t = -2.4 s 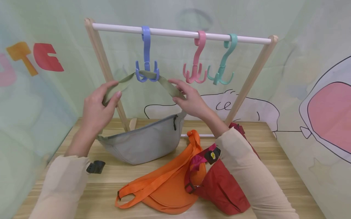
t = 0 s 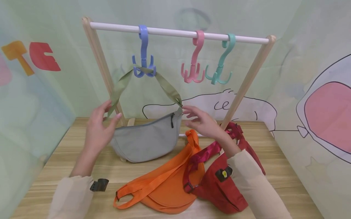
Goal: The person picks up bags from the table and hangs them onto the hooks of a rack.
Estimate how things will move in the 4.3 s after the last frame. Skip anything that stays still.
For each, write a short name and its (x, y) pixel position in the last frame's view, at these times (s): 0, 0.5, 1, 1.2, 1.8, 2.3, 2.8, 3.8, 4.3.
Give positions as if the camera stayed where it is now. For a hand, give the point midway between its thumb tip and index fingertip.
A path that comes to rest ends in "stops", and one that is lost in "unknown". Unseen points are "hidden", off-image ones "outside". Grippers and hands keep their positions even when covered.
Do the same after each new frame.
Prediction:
left hand: (111, 107) (116, 113) (120, 116) (123, 118) (130, 124) (137, 131) (144, 140) (156, 158) (161, 166)
right hand: (178, 116) (178, 120) (178, 122) (178, 124) (178, 130) (178, 138) (177, 147) (175, 157) (175, 160)

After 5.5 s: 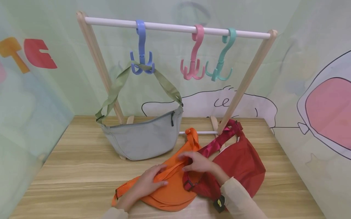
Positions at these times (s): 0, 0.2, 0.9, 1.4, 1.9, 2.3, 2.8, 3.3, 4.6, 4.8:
left hand: (162, 172) (162, 172) (160, 172) (159, 170) (157, 170) (156, 168) (153, 165) (152, 164) (151, 160) (151, 159)

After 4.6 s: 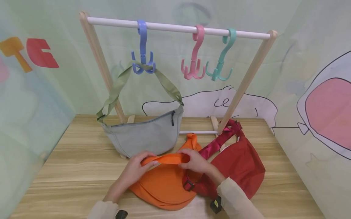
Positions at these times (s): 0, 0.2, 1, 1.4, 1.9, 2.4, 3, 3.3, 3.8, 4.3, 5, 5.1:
left hand: (151, 159) (151, 158) (150, 156) (150, 155) (149, 153) (147, 153) (143, 151) (143, 151) (143, 151) (144, 147) (146, 142) (146, 141)
right hand: (171, 159) (171, 158) (174, 156) (177, 155) (179, 152) (181, 150) (186, 147) (187, 145) (188, 145) (189, 142) (191, 137) (191, 136)

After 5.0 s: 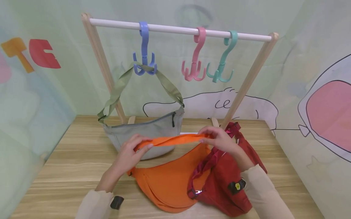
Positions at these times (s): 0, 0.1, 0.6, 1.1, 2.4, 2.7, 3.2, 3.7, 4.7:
orange shoulder bag: (169, 182) (169, 182) (170, 181) (171, 176) (171, 169) (171, 167) (171, 165) (171, 163) (170, 152)
left hand: (147, 143) (147, 142) (146, 136) (148, 127) (147, 116) (147, 115) (147, 113) (149, 111) (150, 101)
right hand: (192, 138) (192, 137) (191, 130) (191, 123) (195, 114) (196, 113) (197, 111) (198, 110) (200, 99)

